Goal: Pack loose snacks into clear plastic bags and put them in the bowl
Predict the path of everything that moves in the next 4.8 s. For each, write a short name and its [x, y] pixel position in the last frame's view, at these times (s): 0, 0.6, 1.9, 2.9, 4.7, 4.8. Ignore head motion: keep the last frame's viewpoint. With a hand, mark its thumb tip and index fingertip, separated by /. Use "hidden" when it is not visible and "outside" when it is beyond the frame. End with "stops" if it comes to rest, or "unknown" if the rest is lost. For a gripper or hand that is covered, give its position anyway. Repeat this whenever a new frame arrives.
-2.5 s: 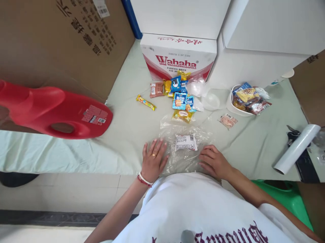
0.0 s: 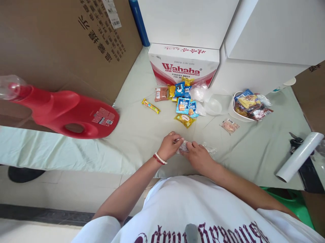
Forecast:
white and brown snack packet: [184, 146] [189, 148] [207, 157] [256, 104] [299, 81] [300, 78]
clear plastic bag: [189, 145] [189, 148] [204, 157] [255, 104] hidden hidden
white bowl of snacks: [249, 107] [249, 107] [249, 107] [249, 107] [286, 89] [287, 86]
left hand: [183, 139]/[181, 144] [183, 144]/[189, 140] [203, 164]/[210, 153] [172, 160]/[174, 160] stops
right hand: [190, 156]/[181, 153] [197, 152]/[187, 145] [210, 155]/[208, 149] [260, 107]/[262, 105] [280, 100]/[280, 94] [279, 100]/[279, 92]

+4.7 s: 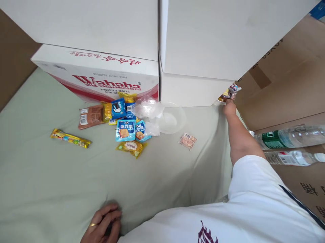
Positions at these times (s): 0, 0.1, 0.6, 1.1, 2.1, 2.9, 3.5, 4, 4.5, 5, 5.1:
clear plastic bag: [152, 127] [152, 127] [152, 127] [151, 129] [143, 181] [134, 179] [147, 178] [152, 180] [148, 185] [133, 177] [136, 174]
left hand: [116, 218]/[121, 214] [116, 217]/[121, 214] [113, 222]/[121, 221] [106, 228]/[115, 227] [125, 191]/[128, 192] [106, 195]/[109, 196] [113, 197]/[114, 198] [115, 203]/[117, 204] [110, 191]/[123, 185] [100, 193]/[105, 191] [104, 194]/[109, 191]
right hand: [225, 106]/[224, 101] [224, 106]/[223, 99] [208, 117]/[205, 117] [150, 137]/[149, 135] [144, 187]/[150, 183] [153, 171]/[155, 170] [170, 169]/[169, 167] [128, 182]/[128, 181] [137, 187]/[135, 188] [152, 213]/[148, 214] [156, 202]/[154, 202]

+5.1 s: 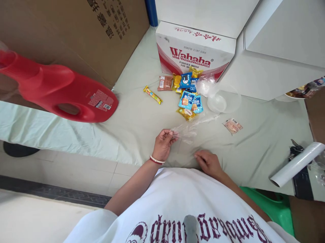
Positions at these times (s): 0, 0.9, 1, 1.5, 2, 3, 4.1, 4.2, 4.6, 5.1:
clear plastic bag: [190, 130] [192, 141] [197, 136] [198, 138] [201, 142] [190, 142] [192, 147] stops
yellow cake packet: [187, 113] [187, 113] [187, 113] [187, 113] [187, 113] [187, 113] [187, 113] [187, 113] [201, 114] [196, 139]
left hand: [173, 132]/[171, 134] [185, 131]/[183, 136] [184, 132]/[182, 136] [186, 136]/[184, 139] [175, 125]/[172, 129] [182, 131]/[180, 133] [178, 159]/[178, 137] [178, 161]/[178, 139] stops
right hand: [198, 156]/[195, 156] [197, 133]/[196, 133] [202, 134]/[202, 136] [207, 132]/[207, 143] [201, 139]/[203, 144] [192, 139]/[194, 139] [223, 130]/[221, 130] [203, 119]/[203, 120] [202, 117]/[204, 110] [199, 133]/[200, 131]

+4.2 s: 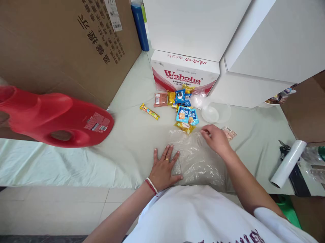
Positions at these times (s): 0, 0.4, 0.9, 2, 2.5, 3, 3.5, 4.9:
clear plastic bag: [197, 159] [197, 159] [197, 159] [197, 159] [197, 151] [192, 153] [192, 150] [200, 158]
yellow cake packet: [185, 127] [198, 126] [197, 151] [192, 156] [192, 156] [192, 156] [188, 153] [198, 158]
left hand: [182, 177]/[179, 153] [183, 180]/[179, 154] [182, 178]/[178, 152] [170, 186]/[176, 173] [170, 144]/[168, 150] [174, 147]/[170, 151] [167, 144]/[167, 144] [187, 150]/[184, 141]
right hand: [202, 131]/[201, 132] [200, 129]/[201, 122] [200, 145]/[200, 142] [213, 186]/[208, 182] [211, 144]/[208, 146] [189, 135]/[187, 134] [186, 167]/[183, 167] [202, 158]/[201, 154]

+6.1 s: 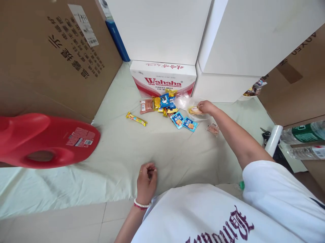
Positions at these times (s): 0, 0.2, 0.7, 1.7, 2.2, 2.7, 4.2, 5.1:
clear plastic bag: [196, 110] [227, 110] stops
yellow cake packet: [195, 110] [228, 110] stops
clear plastic bowl: [199, 111] [199, 110] [218, 111] [227, 111] stops
clear plastic bag: hidden hidden [195, 108] [194, 114] [191, 150] [191, 146] [174, 141] [183, 146]
left hand: [155, 169]/[155, 166] [155, 170]/[157, 167] [157, 169]/[158, 166] [161, 168]/[162, 169] [191, 150]/[189, 153] [184, 155]/[179, 159] [192, 152]/[192, 156] [186, 158]/[182, 159]
right hand: [198, 106]/[197, 106] [199, 105]/[199, 106] [222, 120]/[221, 121] [199, 118]/[199, 121] [191, 152]/[192, 153] [205, 142]/[203, 142] [197, 151]/[195, 149] [203, 145]/[202, 144]

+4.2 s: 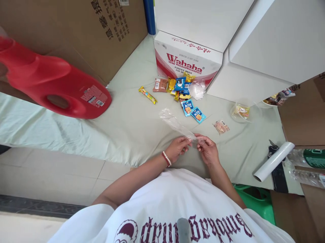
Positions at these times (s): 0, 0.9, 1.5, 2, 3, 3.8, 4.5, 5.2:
clear plastic bag: [179, 126] [186, 133] [184, 132] [184, 137] [181, 144] [182, 142] [184, 144] [182, 154]
left hand: [194, 140]/[192, 144] [186, 145]/[182, 145] [182, 140]/[178, 138] [178, 132]/[176, 136] [174, 136]/[174, 140] [174, 136]/[178, 135] [175, 135]/[177, 134] [167, 149]/[168, 135]
right hand: [198, 141]/[197, 139] [206, 138]/[205, 137] [196, 140]/[195, 140] [199, 144]/[199, 146] [197, 149]/[198, 152] [196, 146]/[195, 148] [203, 152]/[202, 157] [205, 149]/[205, 146]

